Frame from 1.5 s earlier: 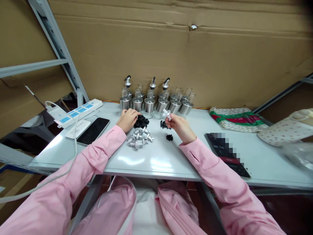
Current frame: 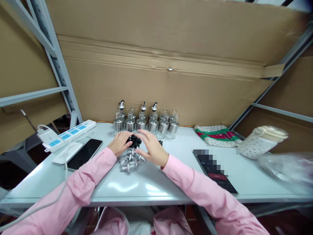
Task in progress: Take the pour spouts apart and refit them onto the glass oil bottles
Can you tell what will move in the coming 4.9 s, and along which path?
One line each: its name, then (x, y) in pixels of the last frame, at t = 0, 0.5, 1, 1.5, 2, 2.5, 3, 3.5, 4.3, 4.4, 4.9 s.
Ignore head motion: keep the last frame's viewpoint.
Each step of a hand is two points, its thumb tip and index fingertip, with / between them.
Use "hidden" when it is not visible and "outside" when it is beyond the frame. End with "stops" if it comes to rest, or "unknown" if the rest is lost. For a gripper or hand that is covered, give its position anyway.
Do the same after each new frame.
glass oil bottle with steel sleeve: (154, 118) (154, 118) (154, 116) (165, 131) (151, 172) (150, 170) (150, 171) (152, 172) (160, 142) (160, 131) (153, 123)
silver pour spout: (155, 108) (155, 108) (156, 104) (177, 108) (157, 158) (153, 156) (153, 152) (186, 158) (185, 129) (180, 121) (160, 115)
black lever cap: (156, 104) (160, 103) (168, 101) (184, 99) (162, 151) (157, 151) (155, 143) (190, 160) (181, 127) (177, 119) (157, 114)
left hand: (131, 140)/(134, 134) (132, 141)/(135, 133) (132, 139)/(134, 131) (146, 158)/(140, 135) (156, 191)/(159, 170) (155, 187)/(158, 172) (156, 189)/(156, 178) (158, 193)/(159, 172) (155, 181)/(157, 174) (149, 180)/(149, 185) (142, 181)/(139, 185)
right hand: (136, 149)/(135, 134) (153, 108)/(153, 104) (155, 106)/(155, 98) (174, 111)/(190, 95) (158, 165)/(167, 147) (152, 161)/(147, 152) (155, 152)/(149, 150) (174, 157)/(182, 158) (170, 127)/(174, 126) (169, 119)/(173, 118) (156, 114)/(156, 113)

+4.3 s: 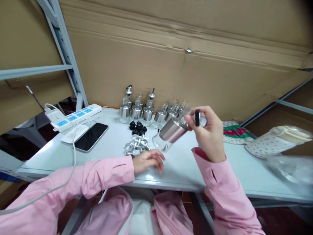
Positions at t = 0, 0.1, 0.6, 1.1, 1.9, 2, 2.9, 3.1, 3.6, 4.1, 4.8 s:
glass oil bottle with steel sleeve: (172, 131) (171, 120) (162, 112) (160, 110) (164, 109) stops
silver pour spout: (201, 120) (195, 111) (170, 104) (164, 109) (155, 151) (155, 150) (152, 157) (151, 155) (151, 153) (150, 153) (151, 156)
black lever cap: (198, 117) (192, 108) (167, 102) (162, 106) (154, 149) (156, 149) (155, 146) (162, 127) (167, 133) (168, 134) hidden
left hand: (160, 168)/(162, 162) (154, 167)/(153, 171) (147, 167)/(144, 170) (151, 164)/(151, 167) (159, 167)/(155, 166) (156, 166)/(152, 168) (162, 172)/(146, 167) (162, 168)/(147, 163) (162, 166)/(147, 162) (160, 165)/(146, 162) (159, 170)/(145, 165)
right hand: (184, 117)/(188, 116) (182, 108)/(186, 108) (165, 103)/(165, 102) (163, 108)/(162, 105) (150, 151)/(148, 151) (151, 154)/(148, 148) (159, 143)/(158, 146) (164, 124)/(165, 131) (170, 131)/(166, 131) (165, 125)/(162, 129) (152, 142)/(159, 149)

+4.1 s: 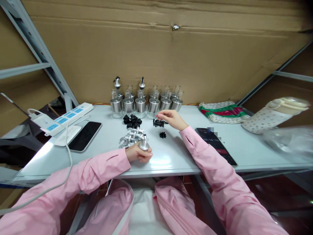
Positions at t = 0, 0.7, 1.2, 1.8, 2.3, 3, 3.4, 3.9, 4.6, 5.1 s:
silver pour spout: (144, 144) (145, 147) (146, 146) (150, 147) (152, 146) (152, 150) (155, 151) (155, 152) (155, 151) (154, 146)
small black nozzle tip: (145, 135) (148, 138) (150, 138) (151, 138) (149, 138) (159, 121) (162, 123) (163, 129) (162, 130) hidden
black ribbed stopper: hidden hidden hidden (149, 153) (153, 153) (152, 157) (154, 158) (153, 159) (152, 157) (152, 152)
left hand: (155, 155)/(141, 154) (153, 160)/(140, 157) (153, 160)/(142, 157) (148, 148)/(151, 155) (154, 150)/(152, 146) (147, 147)/(157, 153) (151, 151)/(159, 156) (151, 151)/(158, 156) (151, 149)/(158, 156) (152, 143)/(158, 149)
right hand: (158, 115)/(156, 119) (144, 134)/(152, 140) (145, 133)/(156, 138) (144, 133)/(157, 138) (145, 133)/(156, 139) (160, 117)/(161, 121) (163, 125)/(162, 124) (165, 130)/(161, 130) (167, 129)/(160, 130) (160, 135)/(157, 136)

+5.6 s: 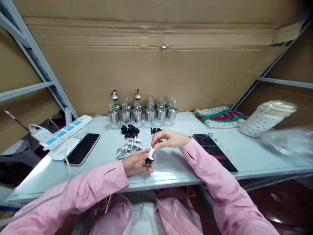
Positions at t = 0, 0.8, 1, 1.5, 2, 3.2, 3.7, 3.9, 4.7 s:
silver pour spout: (151, 155) (145, 138) (145, 138) (144, 139) (144, 149) (154, 122) (148, 129) (139, 145) hidden
black ribbed stopper: (148, 161) (141, 138) (141, 137) (140, 140) (138, 151) (137, 124) hidden hidden hidden
left hand: (148, 154)/(153, 157) (143, 140)/(147, 139) (142, 139)/(141, 141) (141, 134)/(137, 146) (141, 146)/(135, 157) (133, 123)/(135, 124) (136, 127)/(139, 127) (136, 127)/(138, 127) (136, 130)/(137, 127)
right hand: (154, 149)/(152, 149) (149, 142)/(149, 138) (145, 138)/(146, 142) (146, 140)/(146, 138) (144, 148)/(147, 145) (157, 124)/(155, 124) (150, 131)/(147, 129) (142, 144)/(140, 143) (142, 153)/(142, 148)

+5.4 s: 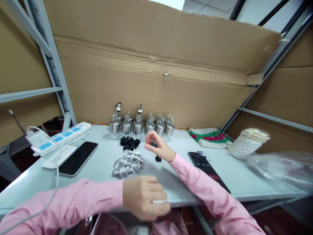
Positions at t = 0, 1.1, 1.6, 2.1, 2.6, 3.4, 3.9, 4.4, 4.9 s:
glass oil bottle with steel sleeve: (139, 121) (156, 98) (153, 171) (154, 173) (154, 176) (155, 177) (154, 172) (155, 171) (141, 121)
silver pour spout: (140, 110) (179, 80) (152, 141) (151, 144) (150, 145) (149, 142) (159, 143) (159, 138) (155, 98)
black lever cap: (141, 106) (189, 70) (151, 132) (151, 135) (148, 137) (145, 134) (155, 135) (154, 129) (155, 89)
left hand: (159, 208)/(166, 204) (161, 223)/(171, 182) (156, 198)/(165, 182) (156, 200)/(164, 182) (156, 204)/(166, 187) (157, 206)/(166, 188) (157, 198)/(164, 183) (158, 196)/(165, 180) (156, 179)/(163, 173)
right hand: (143, 146)/(146, 140) (187, 72)/(176, 73) (153, 133)/(146, 134) (155, 145)/(145, 145) (154, 145)/(145, 147) (154, 134)/(143, 145) (153, 161)/(156, 143) (152, 156)/(153, 139) (147, 112)/(149, 96)

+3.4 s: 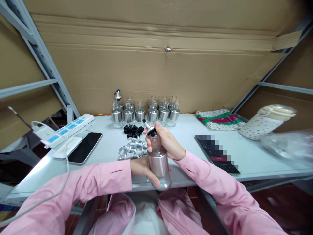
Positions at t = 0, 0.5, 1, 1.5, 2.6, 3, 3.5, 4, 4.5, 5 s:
glass oil bottle with steel sleeve: (158, 163) (156, 158) (157, 157) (140, 107) stops
silver pour spout: (150, 129) (160, 129) (158, 124) (153, 78) (139, 103) (150, 138) (146, 145) (149, 151) (151, 157) (151, 155)
black lever cap: (145, 121) (154, 121) (153, 114) (152, 68) (135, 100) (145, 131) (142, 139) (151, 143) (155, 146) (164, 130)
left hand: (161, 189)/(171, 172) (161, 182)/(168, 168) (162, 180)/(169, 164) (160, 165)/(167, 158) (161, 165)/(167, 160) (157, 149)/(162, 157) (153, 148)/(152, 150) (161, 157)/(154, 162) (166, 161)/(153, 171) (166, 161)/(154, 167)
right hand: (154, 119)/(144, 133) (155, 148)/(157, 129) (153, 143)/(154, 125) (146, 97)/(147, 78) (141, 110)/(139, 103) (149, 140)/(152, 138) (150, 151)/(149, 144) (150, 153)/(146, 142) (155, 147)/(153, 146) (164, 125)/(160, 126)

